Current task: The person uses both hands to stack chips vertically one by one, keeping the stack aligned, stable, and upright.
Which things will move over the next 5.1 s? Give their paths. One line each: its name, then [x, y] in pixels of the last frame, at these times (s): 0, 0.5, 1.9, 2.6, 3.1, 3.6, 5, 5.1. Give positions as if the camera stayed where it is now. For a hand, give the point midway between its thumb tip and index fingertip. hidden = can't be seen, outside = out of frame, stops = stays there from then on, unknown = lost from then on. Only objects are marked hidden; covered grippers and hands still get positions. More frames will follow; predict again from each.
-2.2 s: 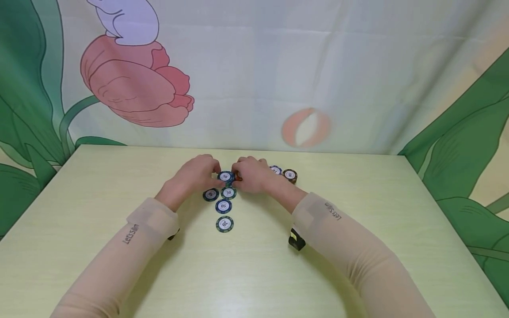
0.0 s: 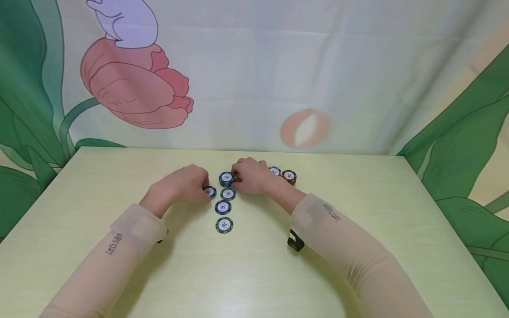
blue poker chip: [209, 192] [215, 178] [226, 176] stops
blue poker chip: [223, 207] [223, 207] [223, 207] [223, 207] [212, 200] [210, 198] [220, 178] [221, 177]
left hand: [208, 190] [214, 179] [221, 177] [217, 188] [211, 187] [209, 195] [218, 179] [218, 178]

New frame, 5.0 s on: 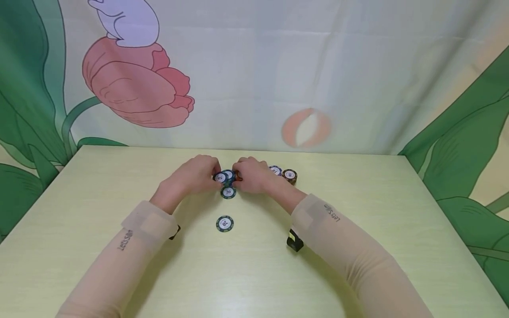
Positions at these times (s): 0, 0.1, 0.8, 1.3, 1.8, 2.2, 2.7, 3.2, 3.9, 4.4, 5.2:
green poker chip: [225, 223] [225, 223] [225, 223] [225, 223] [225, 223] [225, 223] [225, 223] [228, 217] [229, 214] [230, 214] [240, 194]
left hand: [219, 178] [219, 177] [220, 175] [220, 177] [220, 177] [217, 183] [223, 207] [226, 209] [224, 212] [222, 211] [233, 194]
right hand: [231, 178] [231, 178] [231, 177] [231, 177] [231, 177] [236, 174] [250, 175] [254, 176] [258, 178] stops

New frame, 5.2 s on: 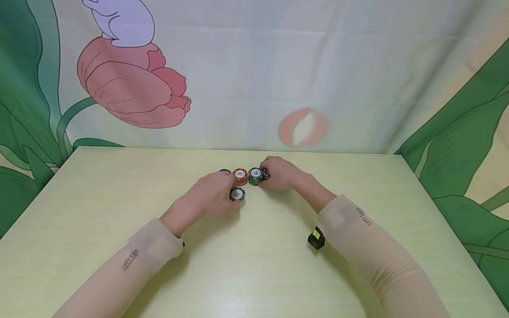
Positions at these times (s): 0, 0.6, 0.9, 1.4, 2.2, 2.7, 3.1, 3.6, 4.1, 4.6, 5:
green poker chip: [237, 194] [242, 180] [247, 177] [250, 174] [252, 172] stops
left hand: [230, 194] [238, 180] [241, 178] [244, 175] [245, 174] [247, 174] [248, 174] [243, 174] [222, 189] [225, 199] [228, 197]

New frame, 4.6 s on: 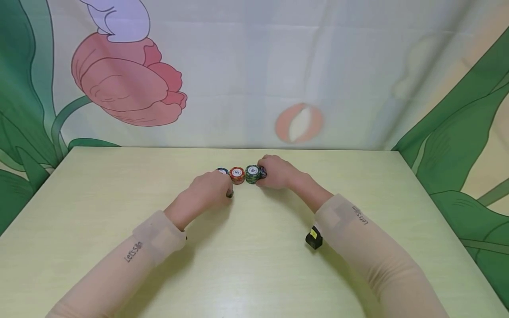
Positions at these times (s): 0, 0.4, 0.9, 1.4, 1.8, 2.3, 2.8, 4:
green poker chip: [228, 193] [232, 193] [234, 194] [240, 188] [244, 177] [248, 171] [249, 168] [252, 167]
left hand: [223, 195] [227, 193] [228, 193] [232, 187] [238, 179] [241, 173] stops

